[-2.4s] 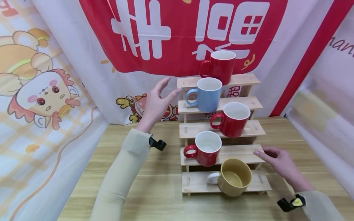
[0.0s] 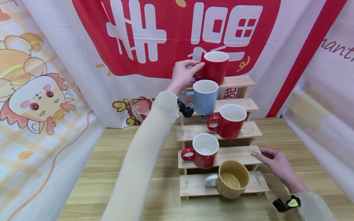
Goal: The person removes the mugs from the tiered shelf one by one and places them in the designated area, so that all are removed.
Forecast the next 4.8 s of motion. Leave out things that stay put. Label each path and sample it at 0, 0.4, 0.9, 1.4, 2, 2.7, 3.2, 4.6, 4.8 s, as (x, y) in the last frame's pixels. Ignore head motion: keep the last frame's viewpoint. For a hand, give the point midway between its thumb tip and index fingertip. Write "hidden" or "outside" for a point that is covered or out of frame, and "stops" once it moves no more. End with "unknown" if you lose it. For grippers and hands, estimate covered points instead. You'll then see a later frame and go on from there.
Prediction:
red mug with white interior: (215, 68) (207, 63) (193, 62) (174, 66) (149, 79) (129, 112) (122, 128) (111, 134) (111, 134)
left hand: (200, 64) (192, 61) (178, 59) (159, 63) (133, 80) (116, 116) (112, 132) (104, 138) (104, 138)

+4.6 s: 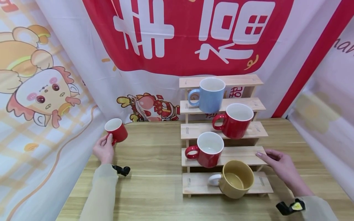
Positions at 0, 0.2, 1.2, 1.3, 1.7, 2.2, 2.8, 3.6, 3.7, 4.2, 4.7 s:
light blue mug: (211, 95) (211, 95) (211, 95) (211, 95) (211, 95) (211, 95) (211, 95) (210, 95) (211, 95) (210, 95) (198, 93)
left hand: (108, 134) (108, 134) (115, 108) (121, 105) (148, 98) (178, 98) (193, 92) (194, 91) (194, 91) (194, 91) (182, 91)

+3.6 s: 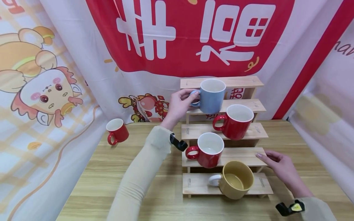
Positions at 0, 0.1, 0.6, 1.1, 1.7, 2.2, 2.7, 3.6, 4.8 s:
light blue mug: (211, 96) (211, 96) (211, 96) (199, 94) (173, 94) (154, 99) (144, 108) (139, 122) (136, 129)
left hand: (195, 92) (195, 92) (194, 92) (183, 92) (155, 94) (138, 101) (129, 110) (128, 125) (127, 132)

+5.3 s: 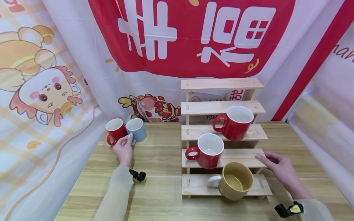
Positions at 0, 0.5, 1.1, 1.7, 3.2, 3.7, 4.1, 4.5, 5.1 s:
red mug with white interior: (237, 123) (237, 123) (237, 123) (237, 123) (237, 123) (237, 123) (236, 117) (221, 107) (178, 104)
left hand: (129, 134) (124, 124) (154, 106) (203, 113) (220, 119) (221, 120) (218, 115) (202, 107) (160, 106)

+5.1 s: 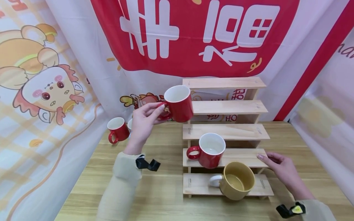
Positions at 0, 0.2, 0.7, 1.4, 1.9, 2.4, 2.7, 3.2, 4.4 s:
red mug with white interior: (179, 103) (169, 105) (154, 111) (156, 125) (158, 127) stops
left hand: (161, 105) (151, 107) (140, 115) (147, 127) (150, 129) (151, 129) (152, 131) (150, 127) (185, 142)

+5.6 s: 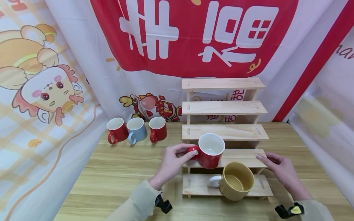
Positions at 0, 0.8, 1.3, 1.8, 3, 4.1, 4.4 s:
red mug with white interior: (211, 151) (210, 151) (194, 153) (168, 152) (113, 152) stops
left hand: (193, 149) (193, 150) (178, 152) (151, 154) (102, 158) (100, 158) (100, 152)

